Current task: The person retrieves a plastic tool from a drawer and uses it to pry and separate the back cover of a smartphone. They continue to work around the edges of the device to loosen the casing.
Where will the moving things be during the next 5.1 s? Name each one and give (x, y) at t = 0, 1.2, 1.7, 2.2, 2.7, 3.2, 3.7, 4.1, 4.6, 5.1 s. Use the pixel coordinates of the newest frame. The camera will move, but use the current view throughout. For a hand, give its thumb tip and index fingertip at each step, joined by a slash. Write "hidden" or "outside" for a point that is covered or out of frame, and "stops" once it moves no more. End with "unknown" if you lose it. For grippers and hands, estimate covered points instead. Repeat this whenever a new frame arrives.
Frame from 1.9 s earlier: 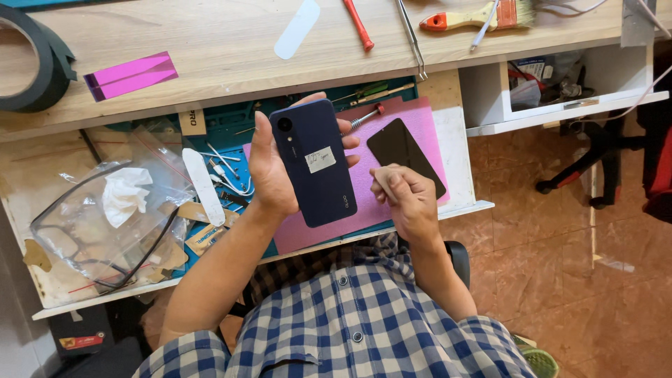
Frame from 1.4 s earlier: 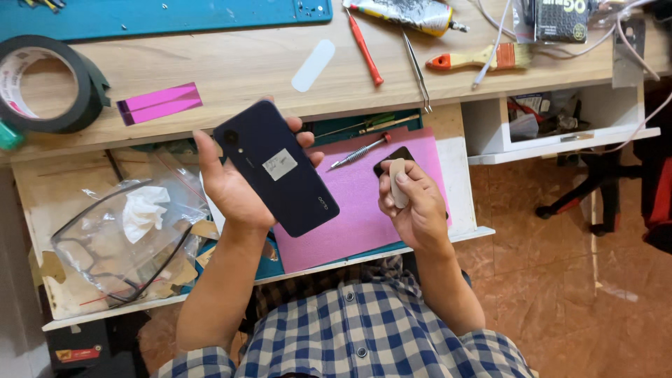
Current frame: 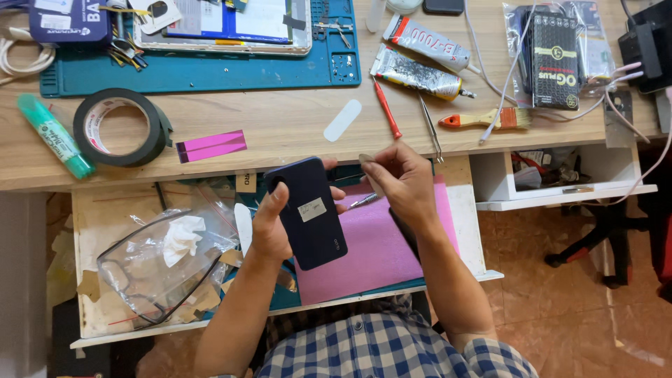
dark blue Oppo smartphone: (307, 213) (209, 199) (104, 257) (96, 282) (114, 257) (120, 259) (124, 263) (195, 222) (319, 187) (308, 179)
flat white plastic pry tab: (368, 161) (356, 119) (362, 122) stops
small thin opening pick: hidden hidden hidden hidden hidden hidden hidden hidden (377, 187) (346, 178)
left hand: (282, 194)/(331, 167) (138, 192)/(198, 145) outside/(61, 214) outside/(50, 239) (3, 284)/(75, 200) (8, 286)/(81, 211) (20, 285)/(91, 216) (101, 220)/(172, 158) (254, 153)/(323, 130) (246, 153)/(308, 128)
right hand: (365, 169)/(369, 165) (342, 140)/(351, 147) (285, 301)/(287, 273) (266, 258)/(263, 251) (281, 279)/(263, 264) (293, 270)/(293, 271) (291, 266)/(284, 265) (308, 257)/(266, 251) (379, 198)/(386, 187) (353, 184)/(357, 178)

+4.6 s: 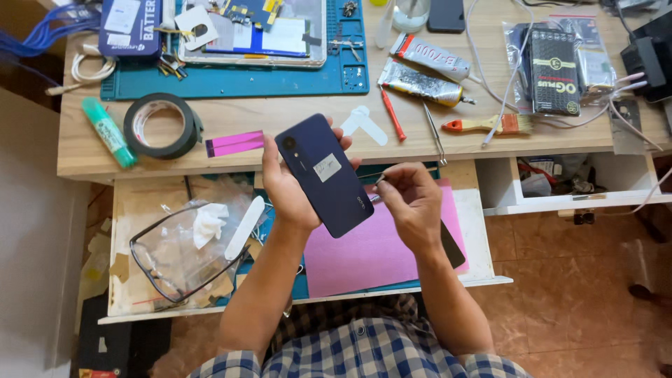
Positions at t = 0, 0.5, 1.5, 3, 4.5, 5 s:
small thin opening pick: (379, 180) (352, 174) stops
left hand: (268, 142)/(330, 126) (262, 144)/(318, 126) (265, 150)/(319, 129) (273, 159)/(325, 135) (279, 162)/(330, 141) (282, 164)/(333, 143)
right hand: (380, 190)/(386, 180) (358, 180)/(363, 174) (358, 182)/(362, 180) stops

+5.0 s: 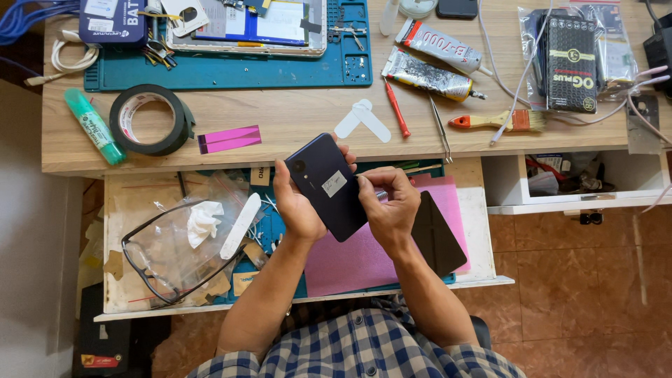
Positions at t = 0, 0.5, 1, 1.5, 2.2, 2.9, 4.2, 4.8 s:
dark blue Oppo smartphone: (328, 187) (300, 173) (328, 215) (335, 212) (332, 212) (334, 212) (340, 166) (298, 159)
small thin opening pick: (358, 176) (359, 181) (370, 193) (381, 172) (381, 170) (383, 171) (398, 162) (352, 178)
left hand: (280, 166)/(334, 143) (233, 179)/(276, 130) (303, 168)/(375, 177) (331, 185)/(368, 176) (330, 195)/(364, 189) (333, 196)/(366, 188) (250, 158)/(343, 171) (279, 158)/(313, 146)
right hand: (361, 183)/(366, 184) (367, 186)/(372, 190) (369, 203)/(380, 198) (385, 181)/(391, 181) (385, 180)/(391, 181) (386, 181)/(392, 182) (399, 169)/(404, 170) (357, 188)/(362, 187)

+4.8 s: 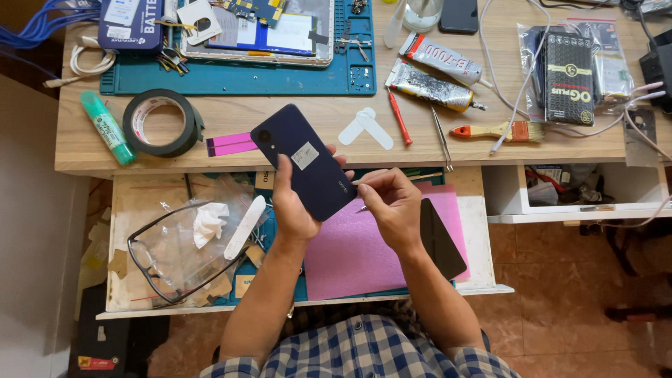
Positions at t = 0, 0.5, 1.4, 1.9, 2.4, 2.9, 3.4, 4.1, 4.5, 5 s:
left hand: (285, 161)/(319, 151) (268, 170)/(317, 150) (276, 179)/(322, 157) (279, 180)/(325, 158) (282, 182)/(328, 160) (281, 182)/(324, 159) (278, 182)/(328, 160) (278, 178)/(326, 158) (283, 183)/(328, 159) (273, 169)/(329, 157)

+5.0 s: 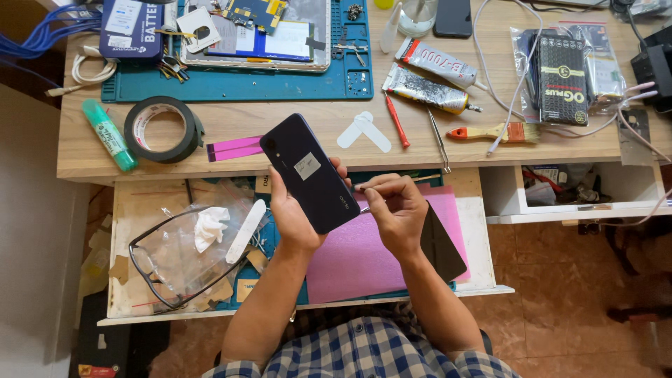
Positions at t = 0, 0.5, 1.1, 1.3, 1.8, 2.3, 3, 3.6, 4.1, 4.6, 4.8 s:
dark blue Oppo smartphone: (310, 173) (317, 176) (316, 179) (317, 180) (324, 182) (325, 182) stops
left hand: (273, 174)/(328, 161) (281, 172)/(333, 165) (285, 186)/(333, 163) (284, 187)/(336, 169) (292, 188)/(343, 171) (292, 193)/(343, 172) (291, 186)/(350, 172) (291, 178)/(345, 162) (289, 182)/(335, 160) (291, 185)/(335, 161) (297, 186)/(340, 164)

